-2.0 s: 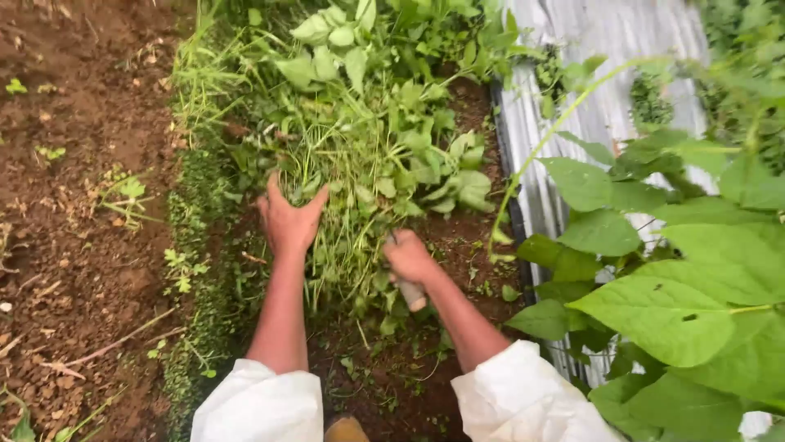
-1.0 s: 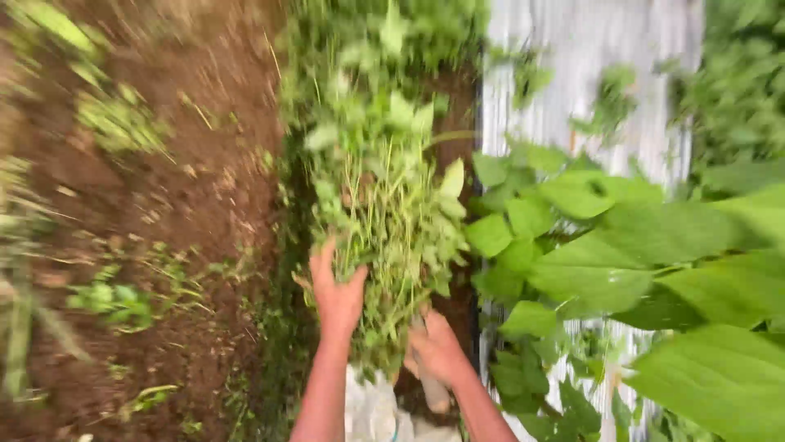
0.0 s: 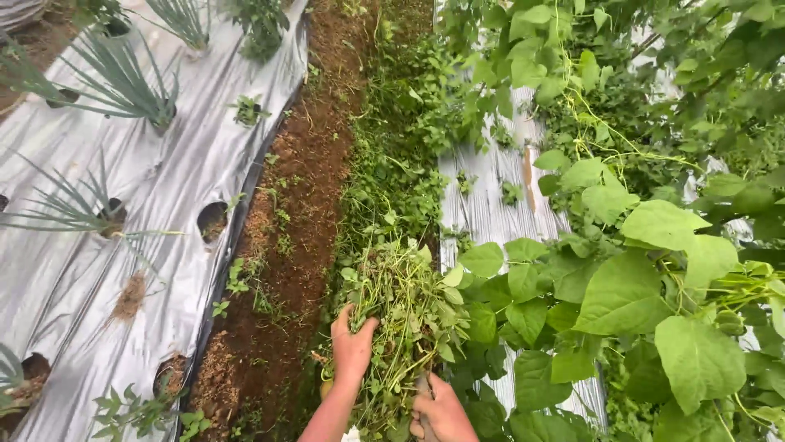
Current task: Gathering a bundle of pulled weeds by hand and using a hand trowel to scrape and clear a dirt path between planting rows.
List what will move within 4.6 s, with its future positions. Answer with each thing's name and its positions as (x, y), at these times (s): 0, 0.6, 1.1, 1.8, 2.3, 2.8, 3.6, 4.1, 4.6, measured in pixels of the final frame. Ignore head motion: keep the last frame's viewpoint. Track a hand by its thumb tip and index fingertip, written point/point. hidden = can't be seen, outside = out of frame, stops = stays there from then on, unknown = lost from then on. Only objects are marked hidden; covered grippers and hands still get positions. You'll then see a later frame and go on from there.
bundle of pulled weeds: (395, 322) (391, 274) (375, 238) (390, 194) (430, 133) (440, 105) (429, 25) (420, 22) outside
hand trowel with wooden handle: (423, 387) (416, 339) (393, 301) (401, 249) (441, 180) (452, 147) (438, 73) (434, 78) outside
left hand: (377, 320)/(355, 302) (366, 269)/(344, 255) (351, 229)/(332, 219) (363, 188)/(343, 185) (409, 131)/(386, 131) (419, 100)/(394, 105) (414, 7)/(394, 18) outside/(391, 1) outside
right hand: (408, 400)/(408, 387) (402, 354)/(407, 343) (379, 311)/(391, 304) (388, 254)/(389, 250) (430, 183)/(427, 182) (443, 148)/(442, 147) (431, 72)/(444, 73) (425, 72)/(429, 79) outside

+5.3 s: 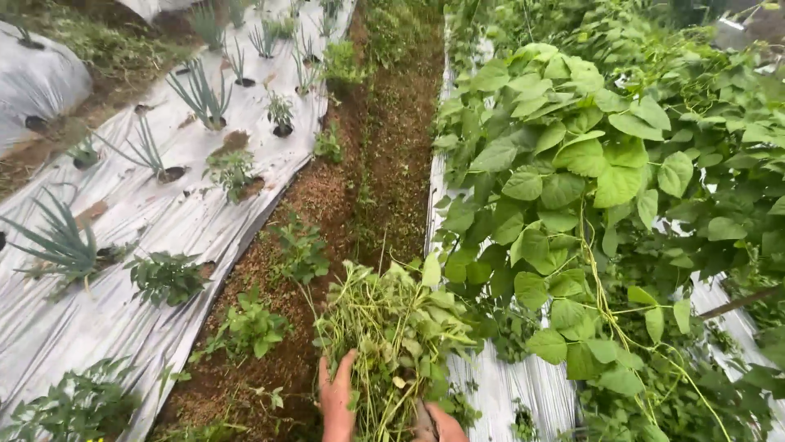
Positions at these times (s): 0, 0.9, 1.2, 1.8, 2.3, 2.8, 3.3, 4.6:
bundle of pulled weeds: (390, 338) (411, 170) (405, 135) (421, 81) (437, 56) (432, 34) (433, 29) outside
hand trowel with wooden handle: (423, 420) (432, 210) (424, 166) (433, 103) (445, 71) (440, 47) (441, 44) (434, 3)
left hand: (356, 351)/(320, 354) (387, 165)/(361, 180) (389, 128)/(366, 144) (409, 75)/(391, 88) (425, 52)/(409, 63) (424, 30)/(411, 39) (426, 23)/(415, 30) outside
right hand: (407, 413)/(412, 404) (424, 212)/(428, 207) (417, 166)/(421, 167) (426, 100)/(436, 106) (440, 67)/(441, 74) (435, 43)/(440, 50) (437, 37)/(438, 48) outside/(434, 7)

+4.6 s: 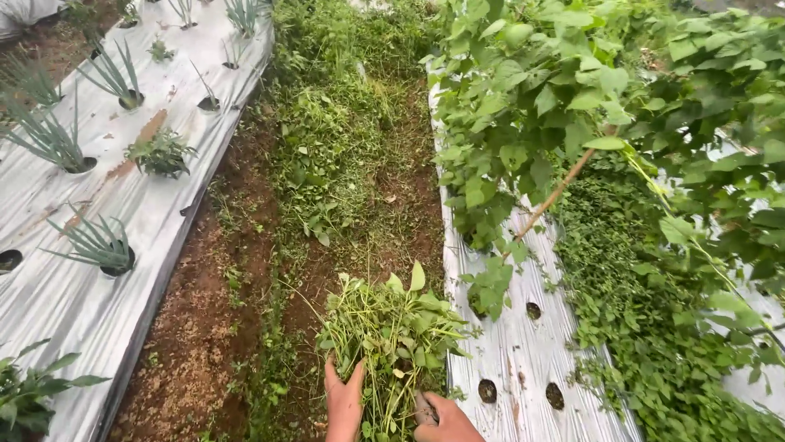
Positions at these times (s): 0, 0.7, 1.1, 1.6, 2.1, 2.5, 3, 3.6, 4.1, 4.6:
bundle of pulled weeds: (390, 341) (372, 174) (360, 143) (337, 82) (329, 130) (329, 130) (329, 130) hidden hidden hidden
hand trowel with wooden handle: (424, 410) (399, 201) (381, 165) (356, 96) (358, 68) (342, 81) (305, 124) (339, 222) (346, 261) (371, 331)
left hand: (363, 358)/(329, 355) (354, 189)/(328, 195) (343, 151)/(323, 158) (328, 86)/(309, 92) (315, 44)/(304, 53) (335, 107)/(331, 122) (306, 129)/(302, 139) (336, 240)/(338, 242) (356, 280)/(353, 280) (380, 342)/(383, 345)
right hand: (416, 426)/(426, 395) (395, 208)/(393, 207) (376, 166)/(382, 165) (351, 97)/(349, 101) (357, 70)/(358, 77) (355, 86)/(347, 93) (338, 109)/(327, 126) (359, 185)/(344, 211) (352, 215)/(343, 244) (368, 289)/(359, 316)

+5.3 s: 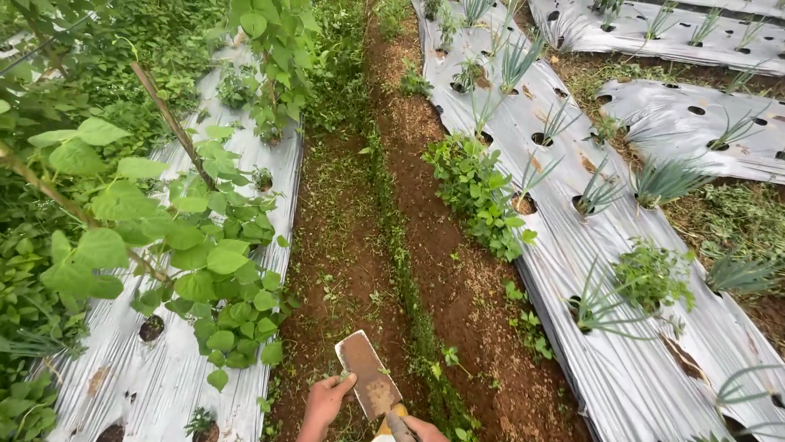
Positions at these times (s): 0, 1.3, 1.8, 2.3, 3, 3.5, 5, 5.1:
hand trowel with wooden handle: (377, 387) (364, 139) (368, 96) (363, 46) outside outside outside outside
left hand: (356, 376)/(357, 388) (353, 131)/(354, 140) (358, 82)/(347, 98) (354, 37)/(355, 44) outside/(354, 3) outside outside outside

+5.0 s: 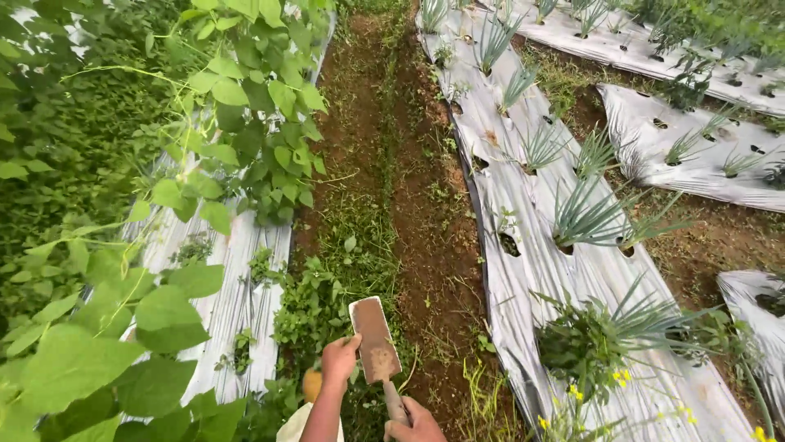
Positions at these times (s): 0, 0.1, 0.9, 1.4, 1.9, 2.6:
hand trowel with wooden handle: (380, 356) (384, 335) (382, 194) (388, 113) (383, 77) (394, 12)
left hand: (360, 335)/(351, 338) (364, 313)/(354, 318) (367, 179)/(371, 189) (369, 103)/(374, 117) (372, 69)/(374, 79) (371, 30)/(374, 36)
right hand: (385, 415)/(389, 409) (389, 384)/(391, 376) (381, 219)/(378, 232) (389, 130)/(387, 142) (387, 85)/(386, 99) (391, 18)/(391, 25)

